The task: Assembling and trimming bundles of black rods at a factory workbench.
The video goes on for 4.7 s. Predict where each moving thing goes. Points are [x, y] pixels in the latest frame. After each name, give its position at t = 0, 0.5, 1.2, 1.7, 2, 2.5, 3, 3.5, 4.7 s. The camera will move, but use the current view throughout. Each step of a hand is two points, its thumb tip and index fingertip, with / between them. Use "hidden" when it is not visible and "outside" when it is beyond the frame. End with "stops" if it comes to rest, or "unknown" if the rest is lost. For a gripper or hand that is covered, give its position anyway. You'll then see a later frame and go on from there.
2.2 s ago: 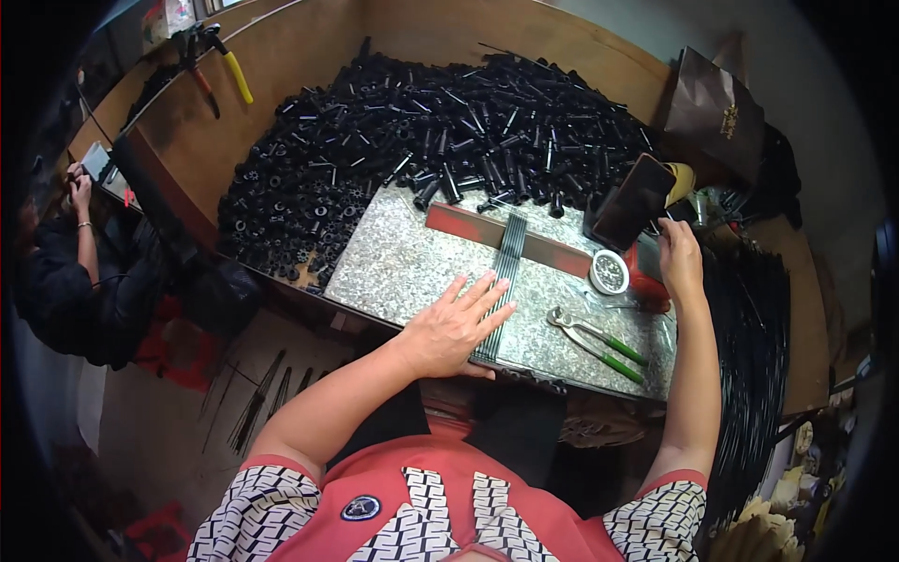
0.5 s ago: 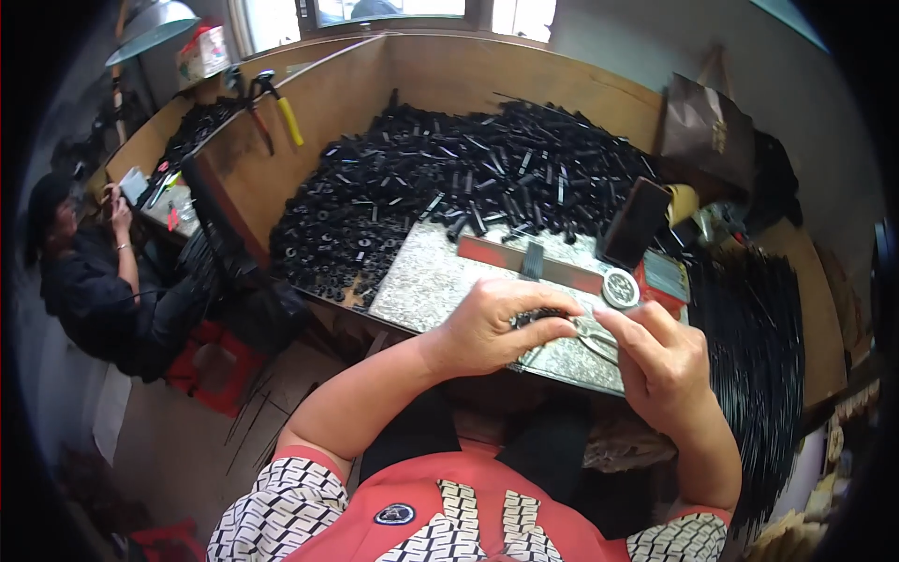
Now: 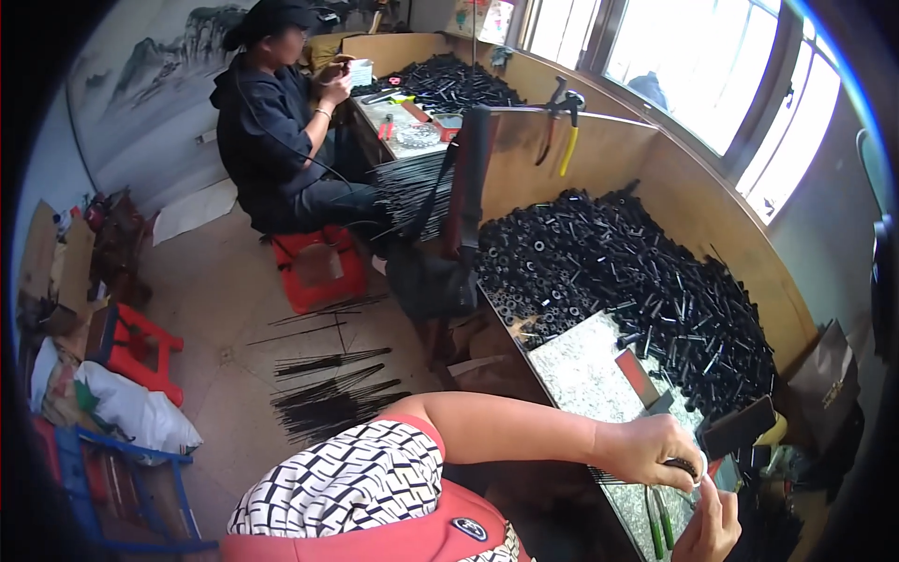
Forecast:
bundle of thin black rods: [660, 443] [654, 433] [654, 441] [659, 449] [661, 450] [661, 452] [664, 458] [677, 434] [678, 442]
left hand: [684, 492]/[690, 478] [681, 490]/[689, 476] [680, 494]/[688, 476] [673, 492]/[685, 476] [676, 492]/[688, 478] [675, 493]/[688, 477] [674, 500]/[687, 486] [661, 492]/[678, 479] [661, 495]/[675, 485]
right hand: [712, 500]/[707, 474] [712, 493]/[707, 468] [711, 495]/[706, 473] [710, 499]/[703, 477] [710, 500]/[704, 477] [710, 502]/[703, 478] [705, 509]/[704, 485] [686, 513]/[695, 485] [683, 514]/[694, 487]

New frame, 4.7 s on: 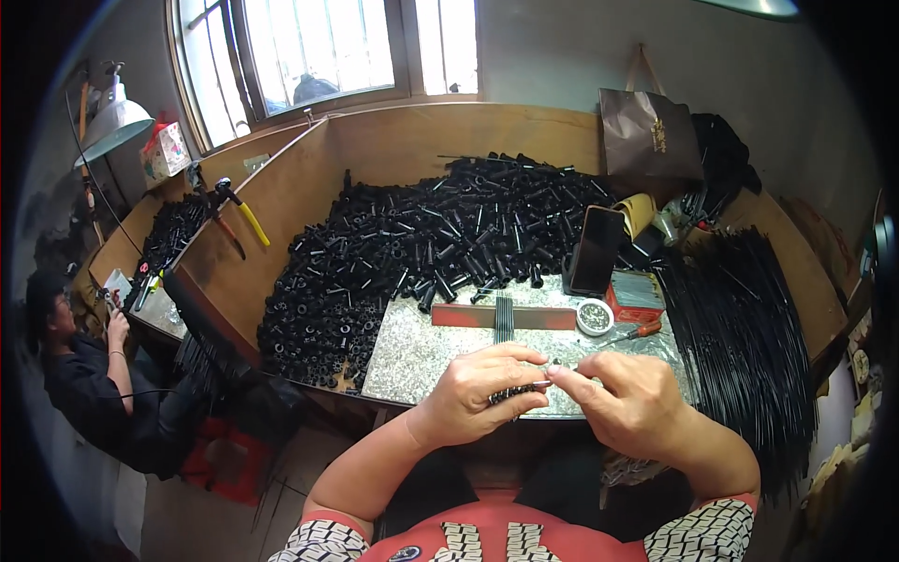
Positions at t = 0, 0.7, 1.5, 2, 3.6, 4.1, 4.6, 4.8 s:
bundle of thin black rods: [504, 351] [505, 356] [502, 365] [497, 365] [444, 348] [460, 391] [481, 386] [542, 366]
left hand: [542, 399]/[544, 381] [542, 394]/[542, 375] [547, 425]/[552, 383] [546, 429]/[546, 383] [463, 338]/[466, 338] [438, 372]/[448, 371] [495, 397]/[502, 381] [535, 472]/[547, 461]
right hand: [585, 390]/[557, 372] [585, 384]/[554, 366] [589, 390]/[561, 374] [562, 394]/[545, 366] [691, 141]/[664, 98] [480, 421]/[469, 420] [579, 342]/[547, 355] [626, 281]/[598, 302]

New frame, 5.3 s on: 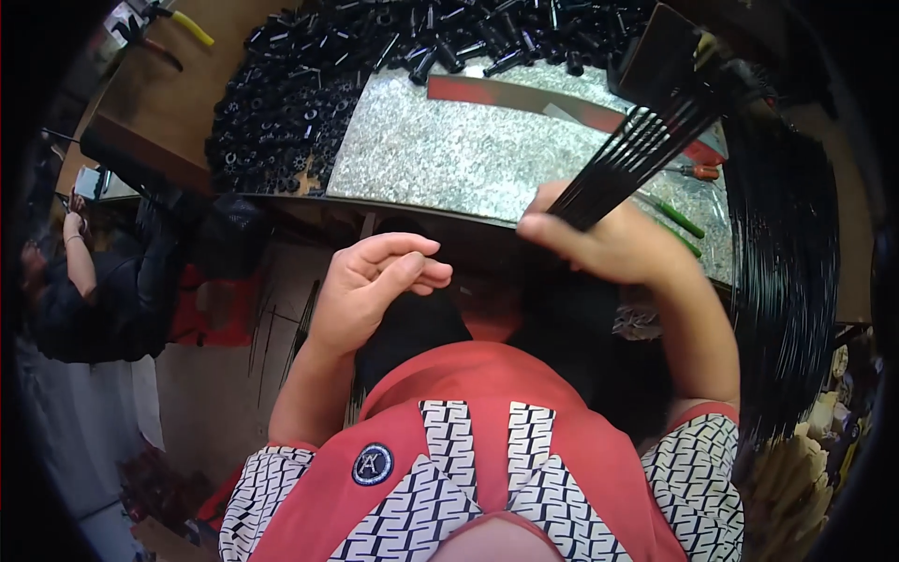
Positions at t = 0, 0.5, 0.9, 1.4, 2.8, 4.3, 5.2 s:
bundle of thin black rods: [604, 183] [554, 238] [573, 337] hidden [538, 267] [522, 282] [517, 276]
small black plastic cap: hidden hidden hidden hidden [445, 101] [509, 157] [516, 162]
left hand: [413, 254]/[432, 244] [465, 148]/[481, 103] [654, 231]/[693, 195] [664, 331]/[706, 268] [446, 97]/[449, 78] [500, 154]/[512, 128] [505, 159]/[520, 136]
right hand: [528, 224]/[537, 225] [497, 285]/[507, 286] [524, 315]/[509, 260] [508, 258]/[514, 213] [536, 213]/[524, 226] [525, 213]/[513, 224] [524, 213]/[510, 226]

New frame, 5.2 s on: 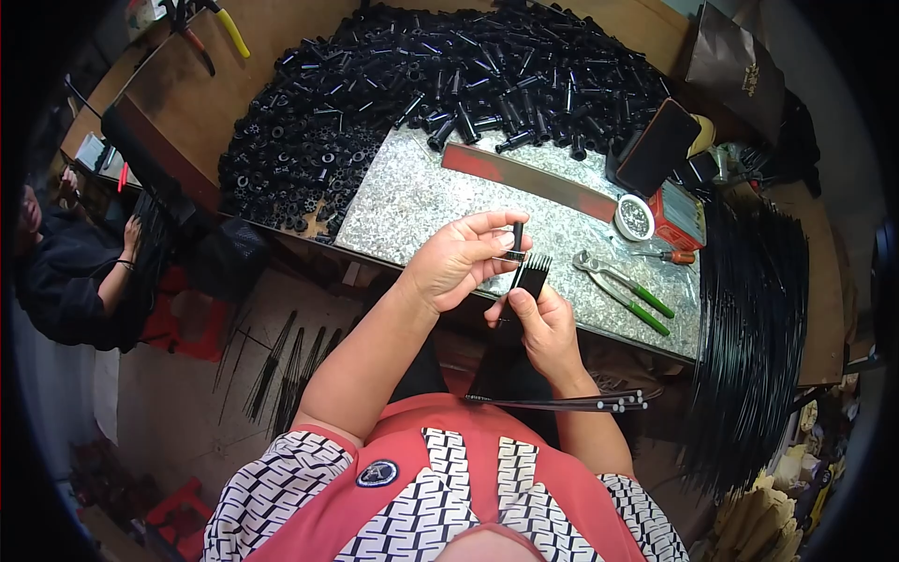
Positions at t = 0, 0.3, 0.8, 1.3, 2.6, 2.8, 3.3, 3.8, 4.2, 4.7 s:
bundle of thin black rods: [503, 344] [503, 343] [503, 345] [500, 348] [495, 358] [493, 360] [491, 365] [488, 368] stops
small black plastic cap: [515, 242] [519, 246] [520, 249] [512, 248] [502, 252] [496, 250] [496, 250] [498, 250] [501, 253] [513, 256]
left hand: [507, 239]/[522, 217] [509, 242]/[527, 223] [501, 256]/[518, 239] [511, 272]/[519, 249] [488, 266]/[505, 249] [482, 261]/[501, 256] [474, 256]/[508, 260] [477, 253]/[509, 255] [477, 256]/[514, 259] [493, 263]/[529, 263]
right hand: [516, 289]/[501, 298] [514, 290]/[501, 291] [513, 292]/[502, 292] [502, 298]/[498, 297] [493, 305]/[487, 314] [491, 305]/[485, 315] [487, 303]/[488, 321] [486, 303]/[485, 319] [496, 302]/[491, 320] [507, 297]/[497, 315]

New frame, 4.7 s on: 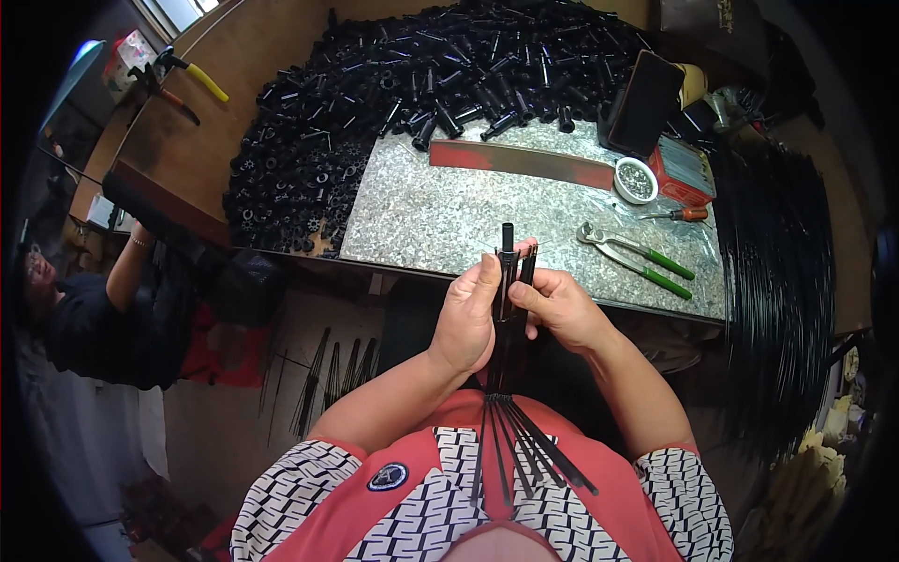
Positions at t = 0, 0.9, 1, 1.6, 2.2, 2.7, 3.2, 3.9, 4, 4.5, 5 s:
bundle of thin black rods: [503, 362] [503, 346] [503, 345] [509, 339] [512, 350] [507, 348] [508, 348] [508, 343] [506, 343] [500, 334] [499, 329]
small black plastic cap: [507, 242] [524, 235] [522, 234] [526, 230] [529, 232] [530, 239] hidden hidden hidden hidden hidden
black plastic runner tube: hidden [511, 108] [511, 108] [504, 122] [518, 182] [511, 200] [504, 206] [509, 206] [511, 207] [507, 207] [498, 207]
left hand: [486, 252]/[526, 246] [500, 245]/[541, 235] [501, 245]/[542, 235] [505, 242]/[546, 233] [511, 241]/[547, 234] [509, 236]/[544, 231] [509, 235]/[543, 251] [505, 232]/[542, 246] [503, 232]/[541, 242] [494, 237]/[531, 234] [484, 235]/[522, 235]
right hand: [508, 284]/[504, 303] [567, 181]/[568, 176] [563, 160]/[563, 154] [509, 121]/[508, 112] [541, 160]/[517, 137] [535, 180]/[510, 152] [517, 197]/[503, 165] [517, 198]/[509, 165] [518, 198]/[513, 165] [507, 254]/[507, 236] [502, 256]/[511, 231]

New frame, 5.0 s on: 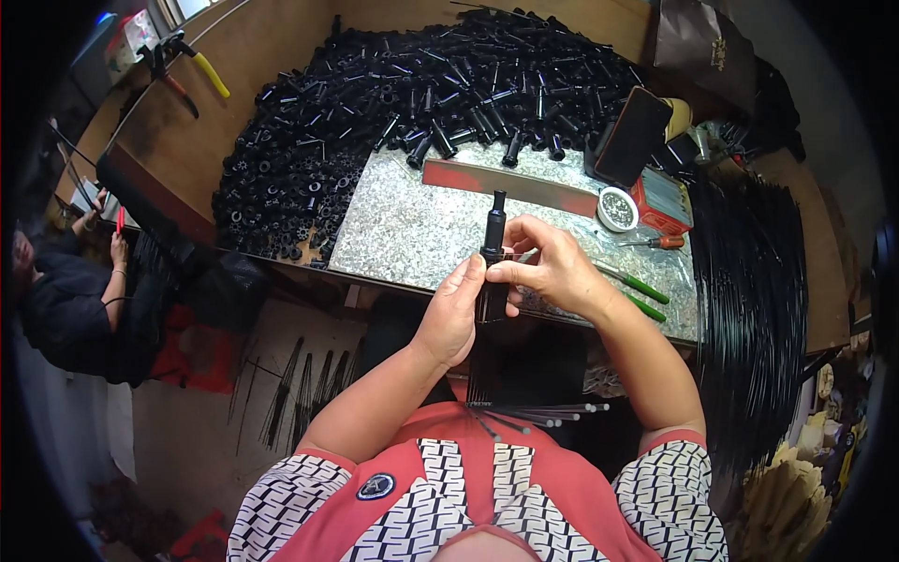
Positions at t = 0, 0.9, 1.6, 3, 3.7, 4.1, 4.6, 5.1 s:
bundle of thin black rods: [486, 344] [485, 354] [479, 353] [464, 316] [443, 316] [422, 317] [391, 300] [376, 304]
black plastic runner tube: [494, 228] [485, 230] [485, 232] [465, 233] [426, 224] [405, 211] [388, 201] [364, 226]
left hand: [477, 254]/[512, 256] [461, 260]/[491, 248] [461, 259]/[494, 248] [436, 253]/[485, 241] [416, 268]/[442, 238] [388, 243]/[405, 207] [389, 252]/[387, 226] [386, 258]/[370, 242]
right hand: [492, 275]/[501, 252] [483, 286]/[490, 311] [492, 277]/[488, 307] [475, 278]/[474, 304] [441, 279]/[450, 303] [422, 272]/[440, 291] [400, 256]/[424, 277] [385, 277]/[408, 287]

